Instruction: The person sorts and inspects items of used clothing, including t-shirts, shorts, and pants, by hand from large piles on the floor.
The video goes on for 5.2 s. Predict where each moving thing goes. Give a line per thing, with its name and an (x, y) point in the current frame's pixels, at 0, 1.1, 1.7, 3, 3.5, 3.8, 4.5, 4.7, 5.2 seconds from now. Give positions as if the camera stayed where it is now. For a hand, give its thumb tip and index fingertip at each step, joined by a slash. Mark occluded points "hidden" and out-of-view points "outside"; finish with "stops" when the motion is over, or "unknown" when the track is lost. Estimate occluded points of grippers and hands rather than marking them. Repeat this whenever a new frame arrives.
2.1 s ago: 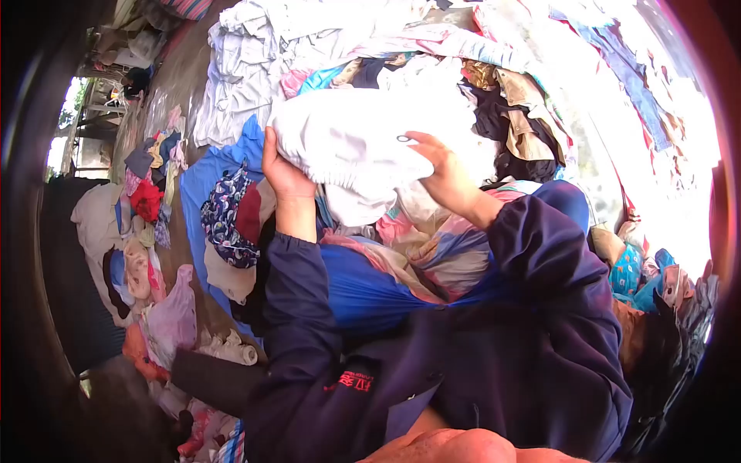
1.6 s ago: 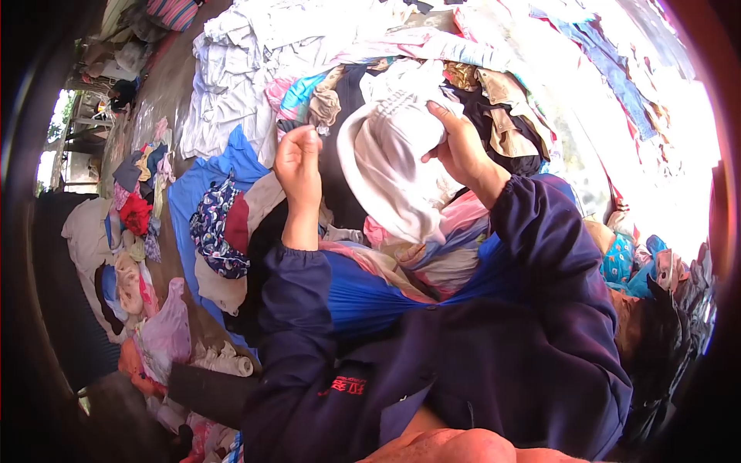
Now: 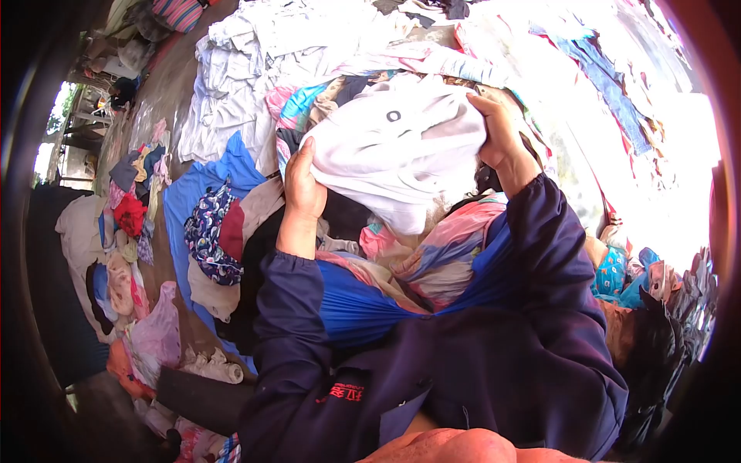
dark denim shorts: (345, 211) (345, 211) (326, 169) (353, 147) (371, 132) (401, 105) (356, 102) (391, 117) (401, 116)

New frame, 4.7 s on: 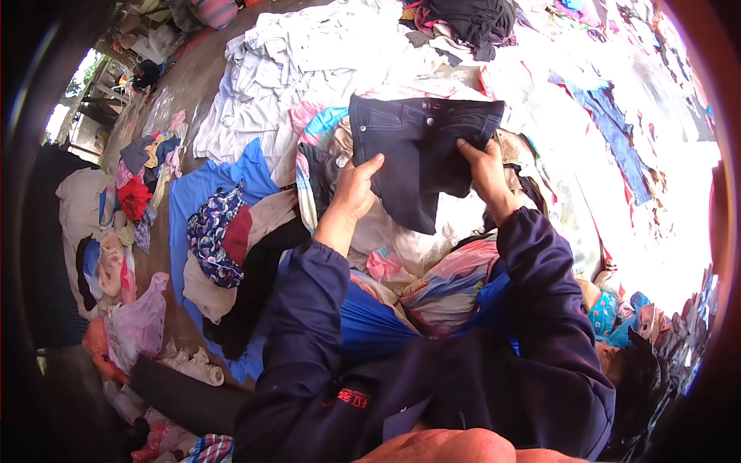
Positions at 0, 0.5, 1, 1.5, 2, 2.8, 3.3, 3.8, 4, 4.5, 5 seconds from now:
dark denim shorts: (423, 150) (432, 151) (397, 150) (400, 169) (508, 90) (608, 93) stops
white printed shirt with navy trim: (438, 234) (438, 234) (438, 234) (438, 234) (438, 234) (401, 178) (367, 203) (402, 209) (423, 204) (430, 201) hidden
left hand: (378, 156)/(385, 146) (379, 163)/(378, 149) (373, 152)/(362, 147) (400, 165)/(393, 152) (321, 148)/(317, 145) (313, 153)/(312, 148) (374, 186)/(370, 168) (407, 239)/(416, 205) (425, 266)/(440, 243) (417, 229)/(419, 228) (311, 98)/(307, 91)
right hand: (459, 142)/(455, 137) (511, 116)/(507, 111) (463, 156)/(468, 141) (415, 226)/(420, 214) (581, 88)/(573, 77) (397, 240)/(391, 234) (464, 213)/(463, 213) (423, 262)/(417, 259) (439, 289)/(424, 287) (455, 172)/(452, 174) (452, 167)/(451, 168)

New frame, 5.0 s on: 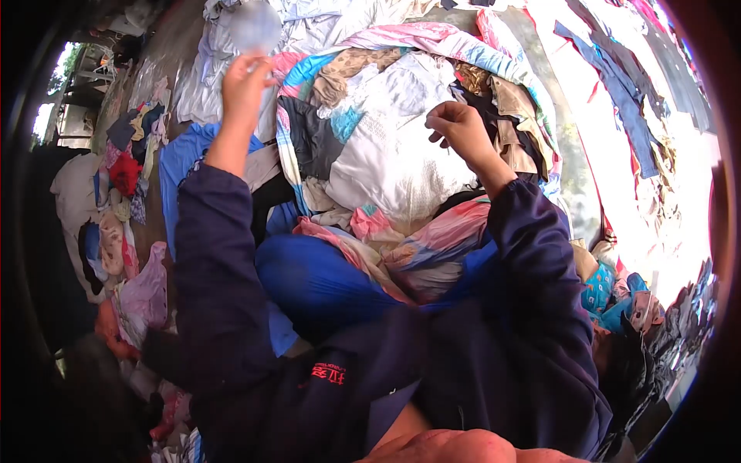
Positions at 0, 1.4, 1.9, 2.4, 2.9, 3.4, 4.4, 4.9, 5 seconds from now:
white textured garment with spots: (394, 164) (331, 131) (312, 215) (371, 180) (380, 163) (365, 160) outside hidden hidden
dark gray pants: (313, 139) (313, 139) (313, 139) (313, 139) (313, 139) (313, 139) (313, 139) (376, 175) (373, 177)
left hand: (262, 58)/(259, 50) (325, 158)/(287, 109) (335, 175)/(357, 146) (371, 158)/(383, 151) (364, 145)/(373, 144) (331, 128)/(350, 138) outside (337, 156)/(335, 153) (314, 144)/(311, 143)
right hand: (432, 123)/(432, 123) (315, 40)/(329, 51) outside (374, 176)/(377, 156) (383, 218)/(384, 209) (397, 221)/(385, 208) (423, 132)/(416, 115) (425, 199)/(429, 198) (423, 203)/(428, 203)

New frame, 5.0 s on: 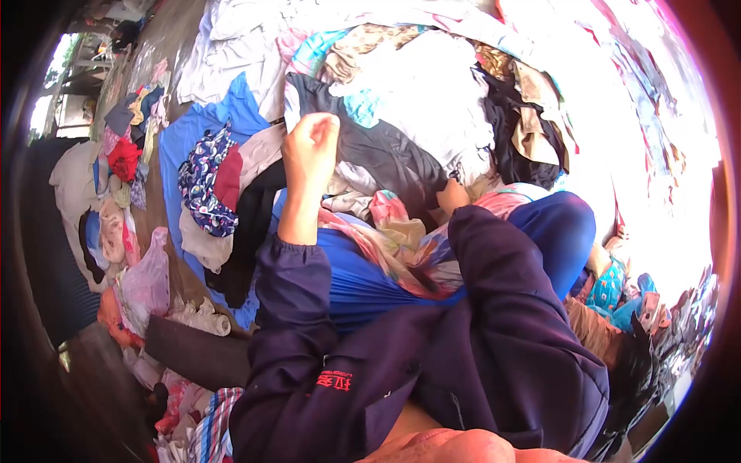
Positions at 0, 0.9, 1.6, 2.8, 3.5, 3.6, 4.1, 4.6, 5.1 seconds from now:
dark gray pants: (388, 160) (492, 70) (534, 86) (480, 124) (436, 171) (436, 166) (433, 171) (544, 90) (437, 141)
left hand: (337, 122)/(332, 121) (364, 127)/(348, 103) (378, 105)/(370, 98) (292, 133)/(322, 114) (447, 265)/(435, 254) (446, 256)/(434, 246) (432, 201)/(417, 191) (336, 96)/(357, 76) (375, 85)/(394, 79)

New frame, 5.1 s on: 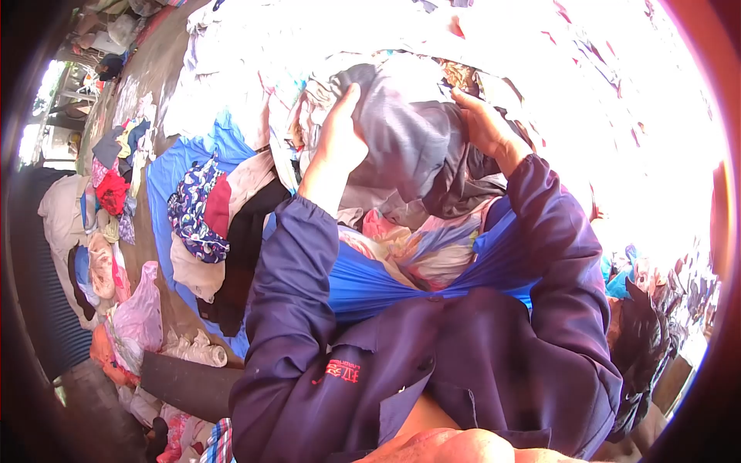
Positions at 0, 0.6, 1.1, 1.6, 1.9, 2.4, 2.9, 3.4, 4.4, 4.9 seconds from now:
dark gray pants: (411, 139) (394, 113) (392, 124) (490, 109) (470, 90) (490, 107) hidden hidden (579, 22) (579, 22)
light blue and white garment: (354, 122) (354, 122) (354, 122) (354, 122) (354, 122) (354, 122) (354, 122) (354, 122) (408, 146) (411, 135)
left hand: (356, 95)/(371, 90) (354, 96)/(359, 79) (311, 86)/(328, 74) (436, 164)/(447, 168) (409, 132)/(418, 132) (367, 106)/(375, 104) (302, 98)/(310, 95) (269, 114)/(277, 110) (390, 148)/(392, 139) (379, 122)/(387, 124)
right hand: (458, 91)/(440, 98) (409, 152)/(415, 107) (431, 98)/(416, 96) (512, 68)/(490, 61) (487, 81)/(477, 86) (567, 69)/(559, 72) (510, 85)/(505, 83) (383, 165)/(386, 158) (415, 82)/(405, 70) (450, 90)/(447, 72)

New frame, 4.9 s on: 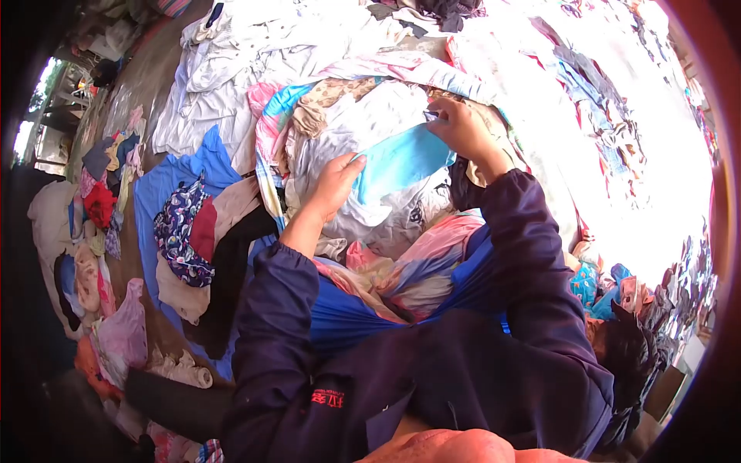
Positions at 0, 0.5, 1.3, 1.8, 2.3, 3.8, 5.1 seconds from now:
light blue and white garment: (396, 168) (377, 186) hidden hidden hidden hidden hidden
light gray printed sweatshirt: (359, 130) (359, 130) (359, 130) (350, 166) (343, 161) (346, 171) (178, 255)
left hand: (364, 161)/(372, 162) (369, 162)/(372, 158) (284, 139)/(288, 133) (279, 148)/(284, 143) (314, 156)/(305, 140) (247, 150)/(254, 143) (242, 214)/(244, 204)
right hand: (435, 128)/(433, 109) (416, 168)/(415, 167) (371, 229)/(375, 230) (369, 228)/(367, 234) (369, 128)/(369, 135) (428, 65)/(437, 80) (396, 210)/(397, 212)

